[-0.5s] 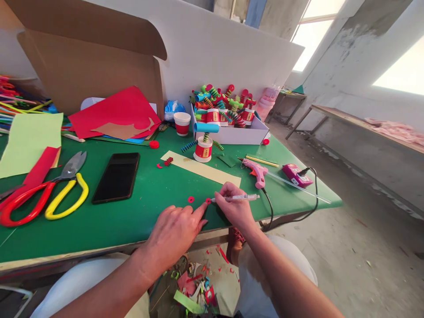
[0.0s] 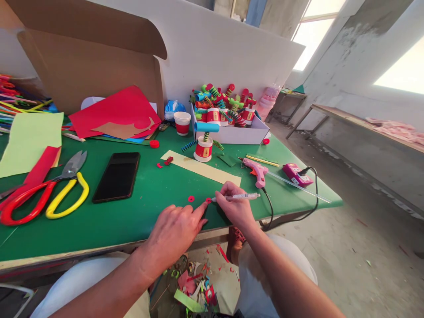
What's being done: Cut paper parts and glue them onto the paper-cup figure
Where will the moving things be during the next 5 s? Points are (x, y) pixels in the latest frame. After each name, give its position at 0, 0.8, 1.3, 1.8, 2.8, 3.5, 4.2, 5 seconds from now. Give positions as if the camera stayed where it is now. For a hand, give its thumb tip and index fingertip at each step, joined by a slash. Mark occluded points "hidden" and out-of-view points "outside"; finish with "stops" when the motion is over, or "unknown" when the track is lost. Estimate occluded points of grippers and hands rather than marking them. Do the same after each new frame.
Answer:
white pen: (237, 197) (237, 196) (236, 197) (235, 197) (237, 196) (279, 182) (230, 187) (177, 166)
left hand: (201, 219)/(207, 202) (201, 218)/(207, 203) (200, 219)/(206, 204) (201, 219)/(206, 203) (200, 219)/(206, 203) (201, 219)/(208, 202) (191, 210)/(200, 197) (173, 175)/(185, 168)
right hand: (217, 192)/(223, 199) (217, 191)/(224, 199) (214, 192)/(222, 199) (214, 193)/(221, 200) (218, 192)/(224, 199) (256, 170)/(257, 168) (221, 179)/(214, 175) (225, 184)/(226, 161)

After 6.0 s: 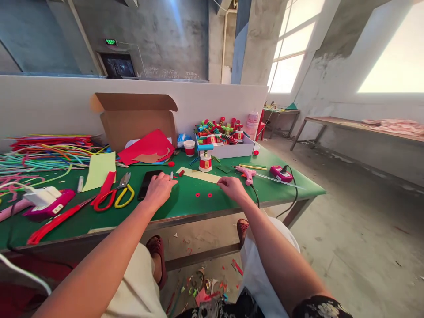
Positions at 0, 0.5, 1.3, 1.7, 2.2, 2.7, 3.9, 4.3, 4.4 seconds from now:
small red paper circle: (209, 195) (210, 196) hidden hidden (213, 203) hidden hidden (208, 186) (206, 187)
left hand: (170, 186)/(179, 185) (195, 191)/(202, 191) (198, 192)/(204, 190) (198, 192)/(204, 190) (198, 192)/(204, 190) (199, 192)/(205, 192) (201, 191)/(206, 190) (206, 184)/(206, 191) (205, 184)/(204, 190)
right hand: (220, 184)/(216, 186) (210, 197)/(210, 194) (213, 199)/(211, 198) (215, 201)/(211, 198) (215, 212)/(212, 201) (214, 213)/(212, 205) (217, 202)/(216, 204) (213, 186)/(207, 185) (211, 187)/(204, 186)

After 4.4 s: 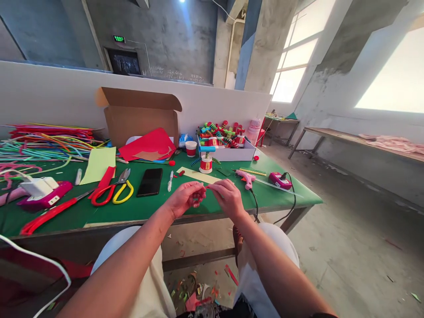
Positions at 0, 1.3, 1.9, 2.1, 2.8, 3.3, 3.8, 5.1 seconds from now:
small red paper circle: hidden hidden (196, 195) (197, 195) (197, 196) (195, 195) (198, 194) (207, 186)
left hand: (205, 184)/(203, 191) (203, 187)/(201, 191) (191, 194)/(195, 194) (193, 194)/(196, 194) (193, 196)/(196, 197) (194, 196)/(195, 194) (197, 194)/(198, 194) (203, 182)/(206, 185)
right hand: (211, 188)/(204, 187) (209, 187)/(211, 192) (210, 187)/(213, 192) (209, 188)/(212, 193) (209, 190)/(211, 194) (209, 190)/(211, 194) (209, 188)/(211, 193) (215, 186)/(216, 188)

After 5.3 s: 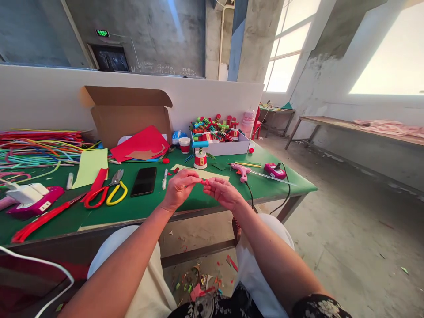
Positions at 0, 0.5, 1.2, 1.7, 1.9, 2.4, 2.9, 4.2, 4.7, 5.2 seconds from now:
small red paper circle: (202, 181) hidden hidden hidden hidden (202, 187) (202, 186) (194, 190) stops
left hand: (198, 179)/(202, 182) (200, 182)/(204, 185) (199, 182)/(205, 184) (201, 184)/(205, 187) (199, 182)/(205, 184) (206, 186)/(203, 189) (202, 185)/(200, 189) (169, 174)/(170, 176) (174, 184)/(175, 189) (201, 172)/(204, 177)
right hand: (208, 181)/(209, 183) (207, 182)/(208, 185) (206, 182)/(211, 186) (207, 181)/(210, 182) (206, 184)/(210, 181) (205, 187)/(207, 182) (206, 184)/(210, 181) (219, 179)/(217, 177) (230, 167)/(229, 172) (253, 161)/(251, 165)

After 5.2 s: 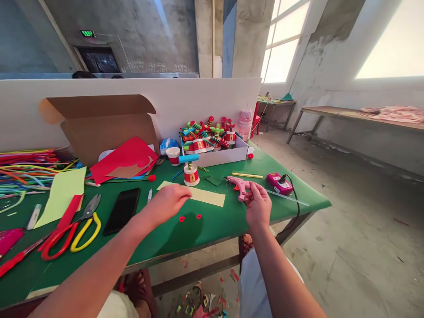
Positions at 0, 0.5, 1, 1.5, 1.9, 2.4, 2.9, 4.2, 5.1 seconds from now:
small red paper circle: (182, 219) (182, 219) (182, 219) (182, 219) (182, 219) (181, 219) hidden (179, 198) (179, 198)
small red paper circle: (199, 216) (199, 216) (199, 216) (199, 216) (199, 216) (199, 216) hidden (193, 198) (193, 198)
small green paper piece: (214, 181) (214, 181) (214, 181) (214, 181) (214, 181) (214, 181) (214, 181) (214, 181) (181, 207)
left hand: (187, 198)/(192, 202) (225, 194)/(230, 197) (225, 189)/(229, 190) (177, 211)/(180, 215) (180, 219)/(181, 220) (178, 222)/(183, 221) (179, 209)/(182, 214) (163, 200)/(168, 203) (180, 207)/(177, 214)
right hand: (250, 182)/(249, 184) (255, 189)/(255, 189) (251, 196)/(252, 197) (206, 215)/(202, 218) (198, 215)/(197, 218) (200, 217)/(198, 216) (201, 217)/(196, 217) (211, 173)/(212, 174) (176, 201)/(182, 203)

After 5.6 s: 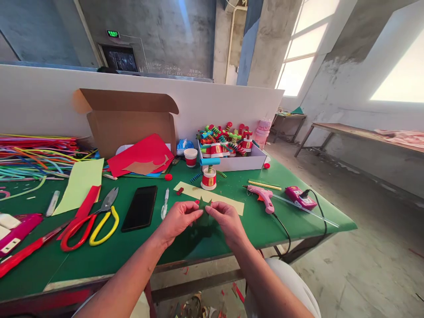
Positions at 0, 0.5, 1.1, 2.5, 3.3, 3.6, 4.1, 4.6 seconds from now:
small green paper piece: (204, 212) (202, 217) (201, 212) (219, 219) (227, 209) (225, 212) (222, 214) (222, 214)
red and yellow scissors: (97, 214) (97, 214) (97, 214) (95, 217) (168, 249) (204, 264) (206, 262) (206, 259)
left hand: (207, 211)/(199, 218) (203, 213)/(192, 216) (198, 207)/(194, 206) (105, 224)/(97, 215) unknown
right hand: (204, 206)/(209, 212) (202, 209)/(207, 216) (199, 215)/(205, 216) (217, 239)/(223, 241) (232, 223)/(231, 225) (231, 228)/(230, 232) (228, 229)/(226, 232) (228, 229)/(225, 233)

